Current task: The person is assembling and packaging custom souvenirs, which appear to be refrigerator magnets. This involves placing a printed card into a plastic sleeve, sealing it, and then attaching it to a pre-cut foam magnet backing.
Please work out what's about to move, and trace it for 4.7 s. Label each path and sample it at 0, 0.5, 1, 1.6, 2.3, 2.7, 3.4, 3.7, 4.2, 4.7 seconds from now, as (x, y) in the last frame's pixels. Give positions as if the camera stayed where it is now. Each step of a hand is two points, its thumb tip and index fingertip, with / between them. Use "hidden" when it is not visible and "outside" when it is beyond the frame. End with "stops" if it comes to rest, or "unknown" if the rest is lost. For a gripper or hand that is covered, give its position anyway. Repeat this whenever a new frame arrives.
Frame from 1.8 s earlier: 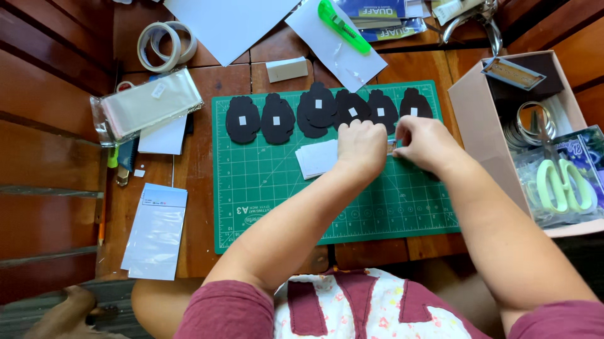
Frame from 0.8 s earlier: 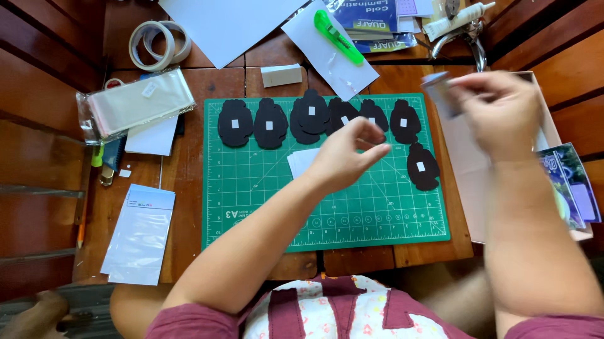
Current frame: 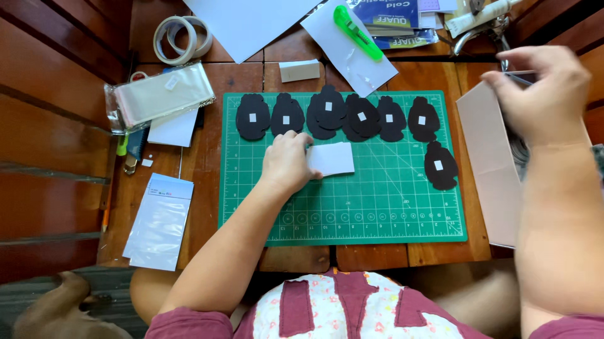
stack of small white cards: (328, 159) (331, 163) (278, 172) (246, 177) (246, 177) (246, 177) (257, 173) stops
printed header card: hidden hidden hidden (251, 150) (286, 122) (288, 131) (310, 129) (326, 132) (344, 137) (348, 138)
left hand: (322, 178)/(311, 142) (323, 184)/(315, 151) (273, 186)/(267, 160) (242, 148)/(228, 132) (288, 112)/(266, 100) (293, 125)/(271, 99) (277, 151)/(260, 116) (326, 142)/(316, 105) (341, 149)/(339, 123) (339, 148)/(338, 124)
right hand: (484, 76)/(497, 61) (342, 179)/(338, 151) (295, 183)/(288, 162) (266, 142)/(267, 145) (297, 129)/(296, 127) (294, 141)/(293, 130) (324, 122)/(322, 116) (341, 130)/(341, 122) (356, 156)/(358, 143) (356, 146)/(359, 129)

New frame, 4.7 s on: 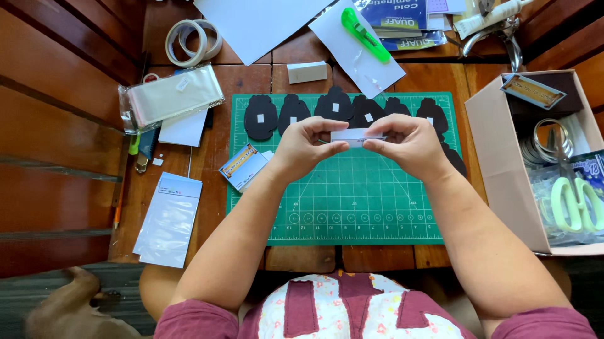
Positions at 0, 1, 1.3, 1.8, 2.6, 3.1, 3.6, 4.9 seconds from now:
printed header card: (356, 137) (353, 125) (359, 123) (366, 122) (355, 157) stops
left hand: (346, 147)/(345, 123) (345, 128)/(346, 112) (344, 125)/(348, 111) (348, 121)/(350, 109) (341, 156)/(345, 155) (340, 159)/(342, 160) (352, 160)/(346, 148) (338, 167)/(331, 154)
right hand: (363, 145)/(367, 128) (365, 129)/(366, 113) (363, 124)/(366, 111) (378, 123)/(380, 112) (366, 158)/(367, 148) (363, 159)/(363, 159) (353, 163)/(362, 160) (377, 166)/(378, 151)

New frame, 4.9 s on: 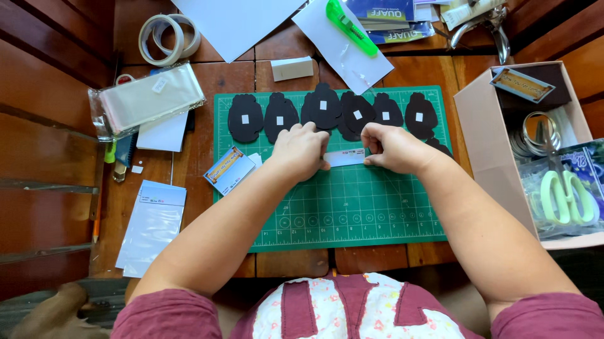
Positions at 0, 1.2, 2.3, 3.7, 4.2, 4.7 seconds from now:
printed header card: (344, 157) (355, 151) (482, 94) (525, 85) stops
printed header card: (229, 170) (229, 170) (238, 160) (323, 119) (339, 128) (338, 131)
left hand: (328, 167)/(320, 153) (339, 156)/(339, 155) (261, 163)/(237, 138) (348, 139)/(310, 99) (336, 140)/(326, 121) (338, 136)/(328, 113)
right hand: (368, 164)/(368, 148) (369, 155)/(371, 145) (504, 100)/(506, 93) (333, 144)/(335, 129) (352, 140)/(354, 132) (356, 133)/(359, 119)

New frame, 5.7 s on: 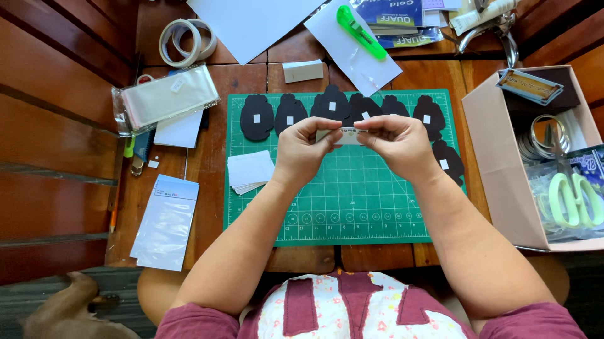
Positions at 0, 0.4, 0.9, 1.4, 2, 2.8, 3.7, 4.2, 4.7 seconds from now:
printed header card: (345, 137) (347, 143) (344, 152) (346, 152) (344, 150) (351, 152) (345, 153) (350, 143) (511, 70)
left hand: (342, 133)/(340, 125) (339, 142)/(338, 133) (333, 149)/(335, 146) (334, 152)/(335, 151) (340, 155)/(334, 155) (342, 158)/(337, 154) (326, 161)/(325, 137) (340, 142)/(336, 154) (297, 153)/(282, 148)
right hand: (355, 138)/(358, 125) (358, 142)/(358, 131) (357, 150)/(354, 144) (355, 148)/(352, 149) (348, 155)/(349, 152) (365, 159)/(363, 139) (366, 159)/(364, 147) (355, 150)/(353, 149) (525, 66)/(529, 57)

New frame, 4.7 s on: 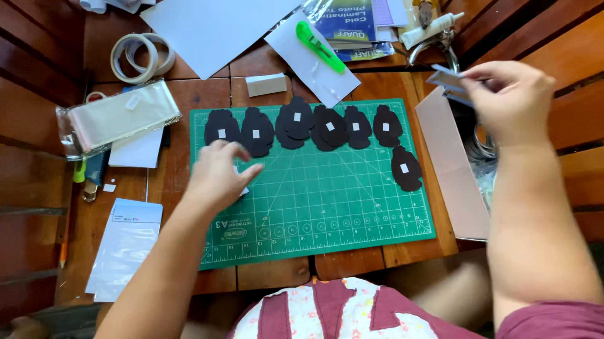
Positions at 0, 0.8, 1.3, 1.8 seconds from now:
printed header card: (451, 83) (472, 96) stops
printed header card: (217, 183) (221, 182) (272, 167) (297, 162)
left hand: (263, 167)/(247, 162) (219, 201)/(201, 175) (262, 157)/(260, 150) (292, 152)/(290, 145)
right hand: (463, 78)/(465, 71) (493, 67)/(498, 59) (302, 193)/(302, 155) (306, 177)/(308, 161)

